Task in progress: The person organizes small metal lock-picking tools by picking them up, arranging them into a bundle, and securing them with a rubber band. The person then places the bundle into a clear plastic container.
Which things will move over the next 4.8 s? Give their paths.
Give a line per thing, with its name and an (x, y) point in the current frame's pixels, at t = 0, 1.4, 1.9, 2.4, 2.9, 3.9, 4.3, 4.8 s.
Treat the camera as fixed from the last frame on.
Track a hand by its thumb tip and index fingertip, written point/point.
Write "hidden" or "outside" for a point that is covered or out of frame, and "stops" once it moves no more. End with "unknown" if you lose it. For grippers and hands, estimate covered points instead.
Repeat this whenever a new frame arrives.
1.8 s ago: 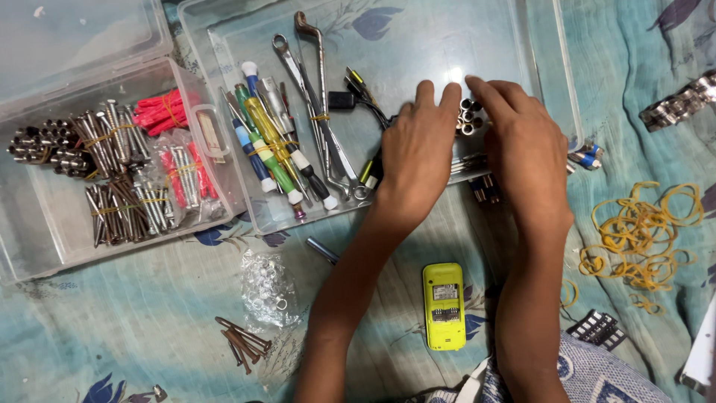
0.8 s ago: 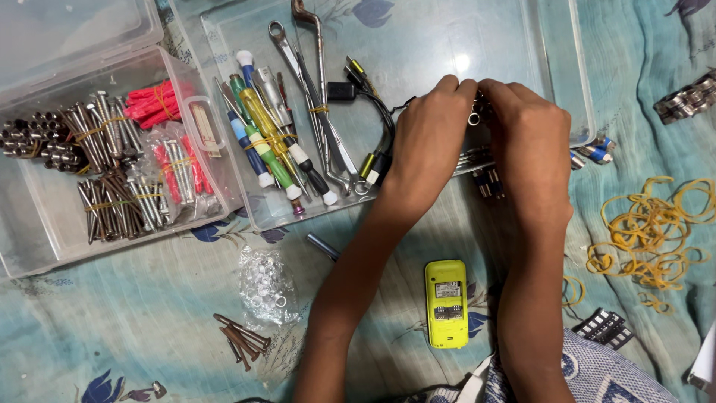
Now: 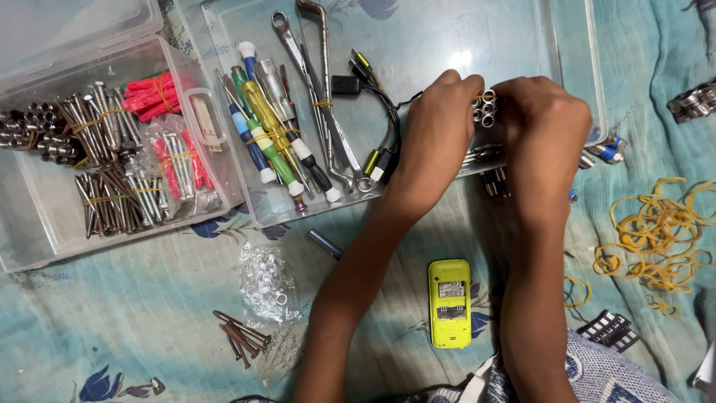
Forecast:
bundle of small metal tubes: (484, 109) (484, 113) (476, 121) (474, 120) (484, 114) (446, 297) outside (420, 337)
left hand: (466, 98)/(476, 91) (455, 104)/(463, 87) (447, 101)/(453, 85) (455, 100)/(458, 97) (466, 88)/(471, 83) (430, 225)/(476, 226) (390, 283)/(449, 310) (382, 287)/(429, 310)
right hand: (517, 105)/(500, 90) (526, 119)/(505, 78) (475, 151)/(465, 88) (478, 133)/(461, 92) (477, 121)/(480, 86) (438, 343)/(442, 303) outside outside

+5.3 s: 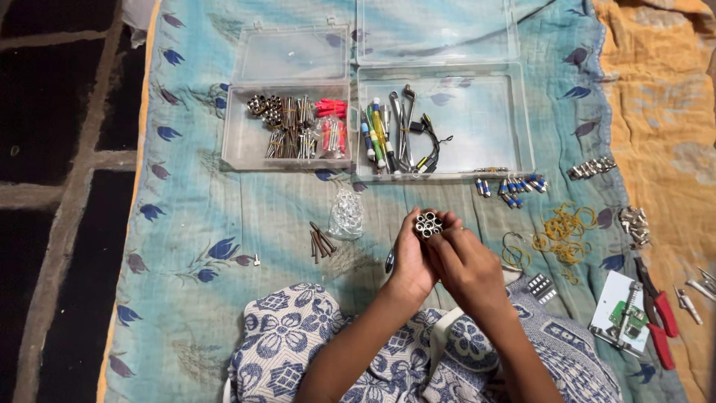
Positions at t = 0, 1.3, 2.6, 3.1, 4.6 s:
bundle of small metal tubes: (427, 224) (375, 212) (429, 249) stops
left hand: (415, 209)/(432, 215) (371, 198)/(377, 204) (404, 248)/(422, 243) (419, 248)/(431, 242) (412, 219)/(430, 236)
right hand: (431, 249)/(432, 238) (424, 297)/(398, 265) (424, 260)/(437, 222) (432, 264)/(434, 231) (454, 243)/(462, 248)

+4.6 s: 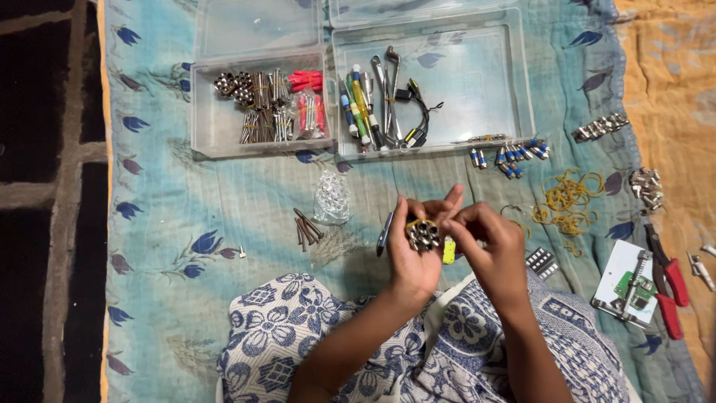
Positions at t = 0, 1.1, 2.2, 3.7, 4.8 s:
bundle of small metal tubes: (422, 235) (423, 223) (253, 87) (248, 90) (243, 94)
left hand: (399, 199)/(419, 217) (404, 189)/(441, 196) (240, 107)/(237, 90) (256, 104)/(248, 86) (246, 109)/(235, 91)
right hand: (446, 223)/(454, 227) (423, 243)/(422, 215) (237, 101)/(240, 74) (252, 105)/(235, 80) (248, 101)/(231, 81)

